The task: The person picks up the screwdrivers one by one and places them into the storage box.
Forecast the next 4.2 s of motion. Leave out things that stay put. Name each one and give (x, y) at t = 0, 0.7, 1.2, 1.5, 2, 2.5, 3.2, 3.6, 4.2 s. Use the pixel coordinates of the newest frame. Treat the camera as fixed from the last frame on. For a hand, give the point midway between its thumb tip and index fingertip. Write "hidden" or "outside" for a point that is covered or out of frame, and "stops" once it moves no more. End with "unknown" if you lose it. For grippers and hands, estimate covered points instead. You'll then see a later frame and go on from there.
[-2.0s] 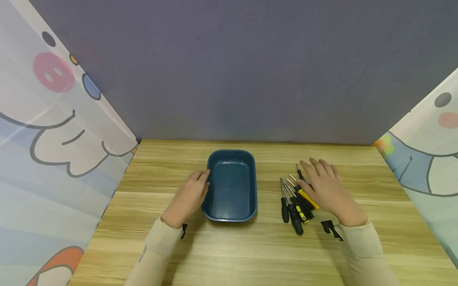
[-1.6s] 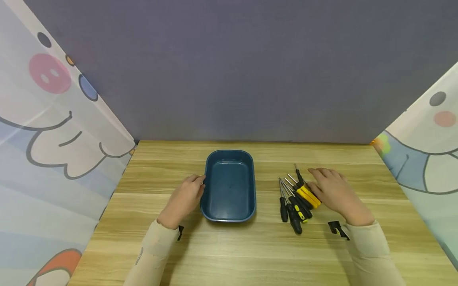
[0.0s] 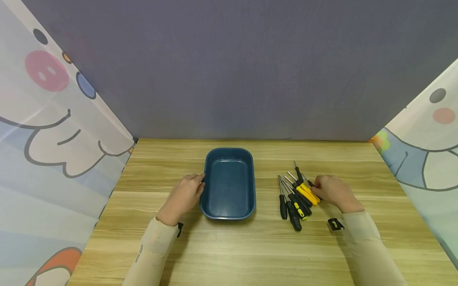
small black screwdriver: (310, 184) (300, 174) (267, 167) (240, 163) (218, 165) (218, 185) stops
right hand: (317, 193) (307, 185) (272, 175) (246, 175) (219, 178) (215, 187) (220, 181) (235, 182) (277, 184)

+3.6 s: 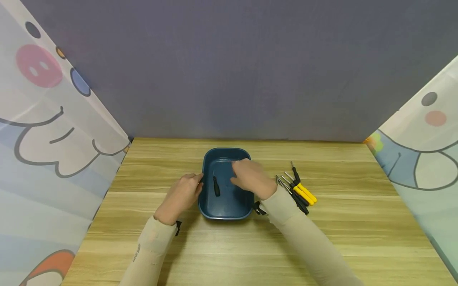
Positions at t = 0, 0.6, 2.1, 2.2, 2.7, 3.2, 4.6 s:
yellow-handled screwdriver: (306, 190) hidden (302, 184) (301, 184) (299, 182) (283, 174) (224, 188)
right hand: (234, 182) (276, 184) (307, 192) (307, 192) (303, 189) (285, 180) (220, 190)

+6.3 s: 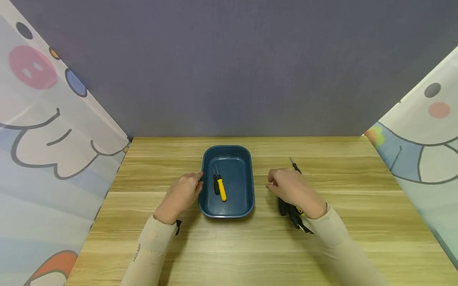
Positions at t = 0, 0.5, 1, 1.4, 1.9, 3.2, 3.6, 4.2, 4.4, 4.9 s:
black screwdriver with yellow markings: (294, 202) (294, 202) (291, 196) (291, 197) (292, 197) (278, 183) (246, 168) (230, 177) (229, 182) (226, 191)
right hand: (269, 187) (295, 199) (297, 206) (296, 206) (296, 208) (283, 194) (251, 179) (227, 183) (224, 187) (222, 185)

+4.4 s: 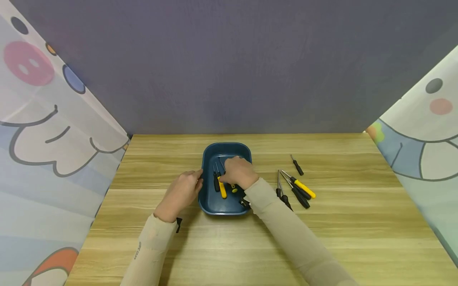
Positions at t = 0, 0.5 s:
black screwdriver with yellow markings: (229, 180) (226, 189)

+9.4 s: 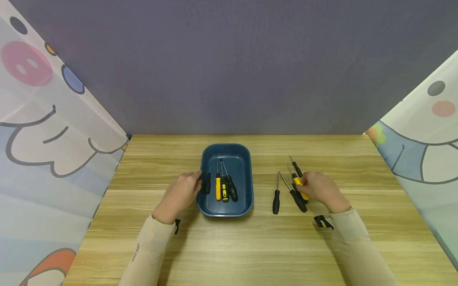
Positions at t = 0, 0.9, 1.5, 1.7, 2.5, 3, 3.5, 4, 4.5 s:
yellow-handled screwdriver: (298, 184) (261, 172) (232, 166) (232, 168) (239, 187) (236, 185) stops
right hand: (302, 191) (264, 180) (234, 175) (230, 177) (233, 186) (234, 183) (246, 184) (267, 187) (279, 201)

